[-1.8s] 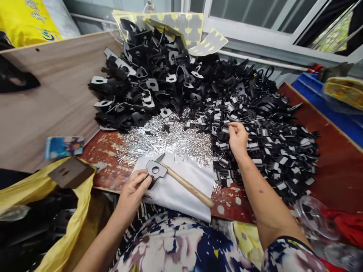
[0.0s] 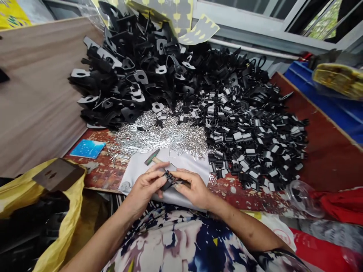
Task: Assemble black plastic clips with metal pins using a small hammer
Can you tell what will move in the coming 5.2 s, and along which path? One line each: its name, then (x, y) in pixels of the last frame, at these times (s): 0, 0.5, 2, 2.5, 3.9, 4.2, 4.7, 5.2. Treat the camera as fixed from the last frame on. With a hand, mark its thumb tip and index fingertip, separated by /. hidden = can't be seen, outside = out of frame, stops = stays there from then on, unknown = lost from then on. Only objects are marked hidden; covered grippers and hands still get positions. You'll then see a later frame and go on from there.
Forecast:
black clip plate with round hole: (170, 176) (158, 178) (157, 172) (136, 177) (137, 181) (140, 188) (148, 189) (146, 182)
small black clip lever: (168, 179) (153, 184) (152, 186) (125, 188) (135, 192) (140, 194) (148, 194) (143, 194)
thin metal pin: hidden hidden hidden hidden (137, 185) (140, 185) (145, 185) (143, 188)
left hand: (170, 179)/(170, 184) (155, 185)/(152, 187) (162, 185)/(155, 195) (135, 186)/(130, 194) (130, 179)/(139, 184) (136, 181)/(142, 184) (141, 180)/(148, 178) (142, 182)/(146, 184)
right hand: (178, 181)/(169, 174) (182, 147)/(172, 146) (165, 191)/(155, 187) (159, 157)/(160, 164) (142, 184)/(144, 189) (149, 184)/(145, 193) (148, 181)/(149, 184) (149, 189)/(151, 197)

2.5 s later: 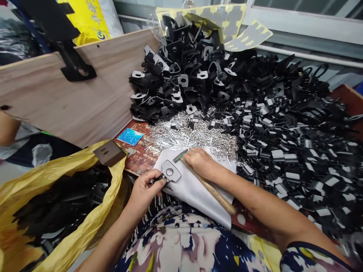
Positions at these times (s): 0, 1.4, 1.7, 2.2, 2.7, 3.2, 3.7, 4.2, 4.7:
small wooden-handled hammer: (203, 181) (203, 181) (203, 181) (203, 181) (203, 181) (203, 181) (198, 177) (201, 180) (193, 190)
black clip plate with round hole: (169, 172) (178, 173) (178, 180) (183, 184) (182, 176) (185, 180) (157, 201) (170, 193) (170, 193)
small black clip lever: (159, 179) (171, 186) (173, 189) (179, 192) (175, 190) (174, 199) hidden hidden hidden
thin metal pin: hidden (174, 181) (176, 181) (178, 182) (176, 184) (177, 192) hidden hidden hidden
left hand: (168, 180)/(162, 186) (169, 173)/(174, 180) (173, 176)/(175, 181) (176, 177)/(180, 176) (177, 178)/(178, 181) (179, 185)/(178, 191) (146, 193)/(149, 187) (162, 182)/(171, 184) (159, 182)/(168, 185)
right hand: (188, 158)/(187, 164) (178, 181)/(180, 187) (183, 182)/(178, 190) (181, 179)/(182, 182) (182, 187)/(182, 196) (183, 192)/(183, 202) (205, 186)/(209, 185) (213, 195)/(205, 177) (207, 203)/(198, 186)

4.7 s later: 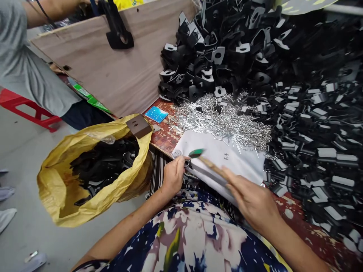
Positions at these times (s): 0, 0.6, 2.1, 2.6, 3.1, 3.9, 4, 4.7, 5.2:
small wooden-handled hammer: (218, 171) (217, 162) (227, 172) stops
black clip plate with round hole: (188, 172) hidden (115, 174) stops
black clip plate with round hole: hidden hidden (212, 139) (194, 148) (207, 174) (226, 165) (222, 166) (204, 155) (218, 166)
small black clip lever: hidden hidden hidden (242, 103) (241, 155) (224, 172) (219, 174) (204, 169) (219, 181)
small metal spring: hidden hidden hidden hidden hidden hidden hidden (223, 165) (225, 188)
right hand: (231, 187)/(224, 168) (225, 172)/(222, 162) (222, 147)/(219, 152) (251, 110)/(240, 106) (248, 153)/(241, 149) (232, 172)/(221, 162) (228, 178)/(217, 165) (227, 166)/(225, 169) (225, 190)/(222, 176)

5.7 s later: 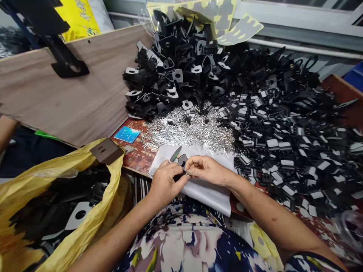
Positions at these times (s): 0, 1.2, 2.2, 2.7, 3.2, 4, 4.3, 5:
small wooden-handled hammer: (178, 156) (178, 156) (178, 156) (198, 167) (205, 177) (200, 170) (207, 176) (207, 176)
black clip plate with round hole: (182, 164) (176, 164) (170, 165) (153, 196) (167, 188) (140, 193) hidden hidden
small black clip lever: (180, 175) (168, 173) (167, 177) hidden hidden hidden hidden hidden
black clip plate with round hole: (187, 105) (187, 105) (187, 105) (187, 105) (187, 105) (187, 105) (187, 105) (195, 101)
small metal spring: (187, 174) (167, 167) hidden hidden hidden hidden hidden hidden
left hand: (185, 174)/(179, 184) (166, 165)/(168, 172) (166, 163)/(168, 171) (146, 177)/(154, 177) (158, 175)/(167, 179) (124, 179)/(133, 176) (45, 195)/(58, 190) (144, 186)/(141, 199)
right hand: (186, 174)/(187, 174) (203, 148)/(197, 149) (170, 174)/(168, 179) (203, 172)/(209, 171) (214, 187)/(204, 173) (208, 177)/(204, 170) (196, 156)/(195, 159) (193, 105)/(197, 106)

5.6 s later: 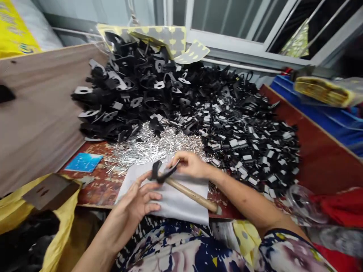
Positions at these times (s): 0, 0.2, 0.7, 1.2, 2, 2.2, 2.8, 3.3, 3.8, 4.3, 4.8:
black clip plate with round hole: (163, 173) (165, 192) (148, 199) (152, 199) (169, 188) (169, 189) (164, 190) (166, 190) (170, 183) (169, 187) (165, 183)
small black clip lever: hidden hidden (207, 142) (188, 179) (170, 196) (170, 196) (165, 198) (163, 199) (166, 196) (166, 200) (158, 194)
small metal spring: hidden hidden hidden hidden hidden hidden hidden hidden (168, 191) (171, 197) (157, 189)
left hand: (145, 182)/(154, 174) (153, 191)/(156, 191) (135, 198)/(139, 198) (136, 205)/(143, 200) (171, 196)/(173, 201) (171, 197)/(173, 201) (167, 199)/(169, 202) (165, 202)/(166, 204) (175, 196)/(169, 208) (170, 197)/(166, 208) (160, 191)/(159, 200)
right hand: (175, 171)/(175, 166) (180, 192)/(171, 190) (212, 146)/(206, 144) (193, 184)/(189, 180) (178, 191)/(165, 189) (175, 185)/(167, 183) (172, 198)/(160, 191) (196, 157)/(196, 159) (178, 201)/(166, 193) (184, 190)/(175, 179) (202, 163)/(198, 164)

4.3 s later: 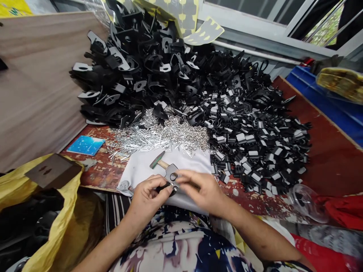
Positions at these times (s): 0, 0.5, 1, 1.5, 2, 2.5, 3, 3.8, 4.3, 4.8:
small wooden-handled hammer: (164, 165) (164, 165) (164, 165) (169, 168) (172, 171) (175, 173) (174, 174) (163, 180) (174, 173) (185, 175)
black clip plate with round hole: (172, 177) (169, 173) (159, 166) (152, 166) (151, 166) (111, 209) (137, 199) (136, 199) hidden hidden
small black clip lever: (169, 189) (161, 183) (149, 177) (149, 180) hidden hidden hidden hidden hidden hidden
small metal spring: (174, 187) (160, 177) hidden hidden hidden hidden hidden hidden hidden hidden
thin metal pin: hidden hidden (169, 166) (150, 175) hidden hidden hidden hidden hidden hidden
left hand: (173, 187)/(168, 197) (163, 179)/(161, 189) (143, 166)/(152, 175) (147, 169)/(154, 174) (147, 169)/(147, 177) (103, 199)/(114, 192) (130, 187)/(141, 189) (126, 189)/(134, 195) unknown
right hand: (188, 180)/(179, 169) (206, 155)/(201, 156) (183, 169)/(168, 167) (158, 175)/(152, 179) (152, 178)/(149, 183) (174, 182)/(178, 177) (185, 184)/(172, 169) (176, 189)/(162, 176) (184, 169)/(178, 166) (195, 118)/(197, 121)

